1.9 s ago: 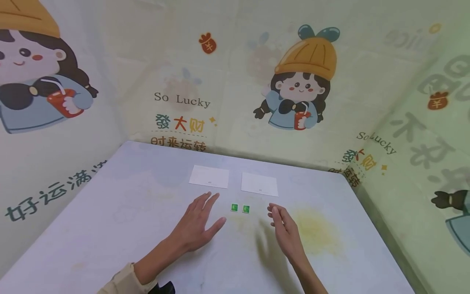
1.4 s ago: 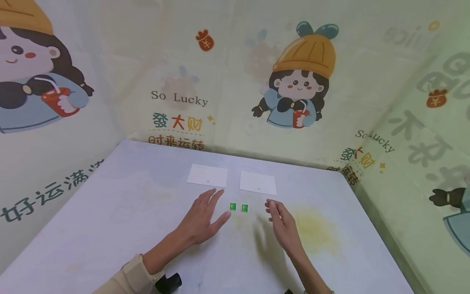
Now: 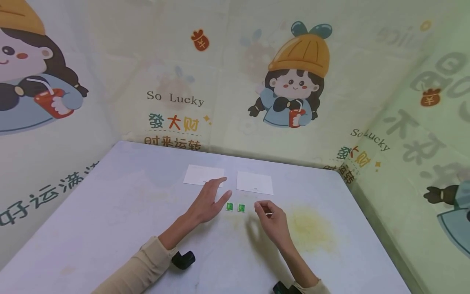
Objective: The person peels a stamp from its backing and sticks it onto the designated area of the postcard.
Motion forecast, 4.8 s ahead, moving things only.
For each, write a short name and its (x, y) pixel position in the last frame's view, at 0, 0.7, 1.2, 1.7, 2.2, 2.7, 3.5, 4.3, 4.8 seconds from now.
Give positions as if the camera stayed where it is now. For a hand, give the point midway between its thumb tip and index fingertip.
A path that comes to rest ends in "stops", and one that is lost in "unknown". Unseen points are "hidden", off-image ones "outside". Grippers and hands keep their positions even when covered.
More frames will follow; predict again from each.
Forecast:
left hand: (227, 187) (233, 184) (234, 183) (234, 183) (238, 183) stops
right hand: (255, 207) (251, 210) (251, 209) (249, 208) (247, 207) (245, 206) stops

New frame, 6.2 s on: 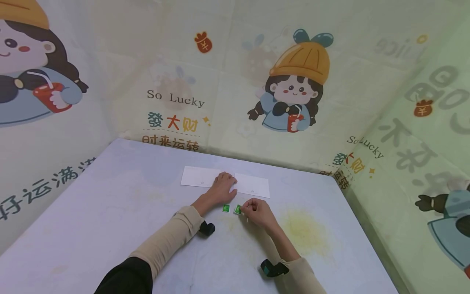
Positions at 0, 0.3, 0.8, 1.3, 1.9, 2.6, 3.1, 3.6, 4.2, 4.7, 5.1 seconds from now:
green postage stamp: (239, 210) (238, 211) (237, 213) (237, 215) (236, 216) (235, 218) (236, 219) (235, 219) (234, 218) (230, 218) (229, 219)
left hand: (235, 187) (235, 187) (235, 188) (235, 186) (235, 186) (236, 189) (233, 197) (229, 205) (224, 215) (225, 222) (223, 227)
right hand: (242, 211) (242, 212) (240, 214) (240, 216) (240, 218) (239, 221) (239, 222) (239, 222) (237, 221) (234, 221) (233, 222)

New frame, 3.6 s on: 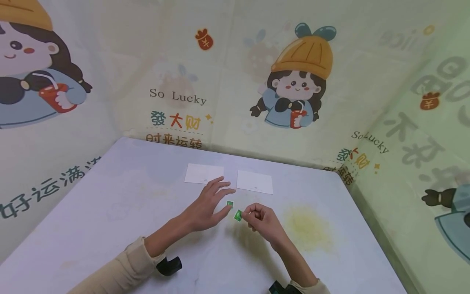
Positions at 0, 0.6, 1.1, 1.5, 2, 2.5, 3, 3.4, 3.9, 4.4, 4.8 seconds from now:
green postage stamp: (239, 216) (237, 215) (233, 215) (232, 216) (232, 216) (232, 216) (232, 216) (231, 216) (229, 213) stops
left hand: (232, 202) (228, 212) (228, 219) (227, 224) (226, 224) (226, 222) (226, 222) (225, 220) (225, 215) stops
right hand: (242, 219) (240, 217) (237, 218) (236, 219) (235, 220) (235, 221) (234, 220) (236, 218) (236, 216) (235, 215) (233, 216)

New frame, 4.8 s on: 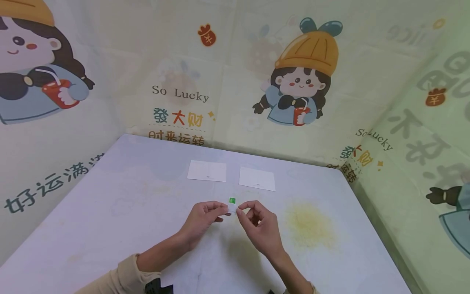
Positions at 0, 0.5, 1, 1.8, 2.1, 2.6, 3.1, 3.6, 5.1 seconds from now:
right hand: (237, 214) (233, 218) (233, 218) (237, 219) (238, 218) (241, 216) (244, 215) (246, 220) (244, 229)

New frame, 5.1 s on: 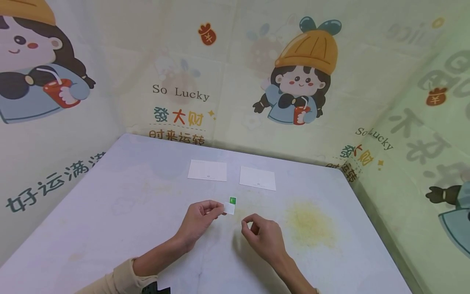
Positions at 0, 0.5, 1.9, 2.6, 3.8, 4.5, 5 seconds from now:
green postage stamp: (229, 209) (230, 211) (240, 219) (239, 222) (238, 220) (251, 211) (262, 204)
left hand: (224, 211) (225, 214) (232, 223) (233, 226) (232, 223) (234, 217) (236, 214)
right hand: (243, 228) (241, 225) (243, 221) (241, 223) (242, 222) (257, 215) (267, 207)

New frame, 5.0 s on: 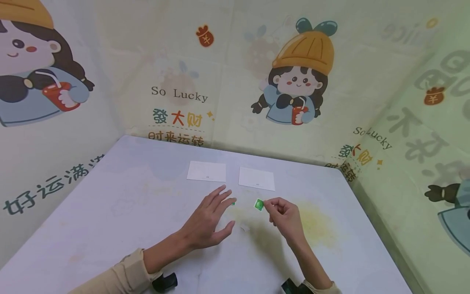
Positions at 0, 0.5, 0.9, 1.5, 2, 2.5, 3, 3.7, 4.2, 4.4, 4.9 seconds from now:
green postage stamp: (259, 204) (263, 200) (265, 198) (269, 196) (271, 193) (273, 191) (272, 189) (274, 186) (274, 184) stops
left hand: (234, 214) (233, 209) (232, 204) (234, 195) (233, 190) (234, 187) (236, 184) (238, 181) stops
right hand: (264, 207) (269, 202) (271, 201) (274, 198) (277, 196) (278, 193) (278, 191) (278, 188) (278, 185) stops

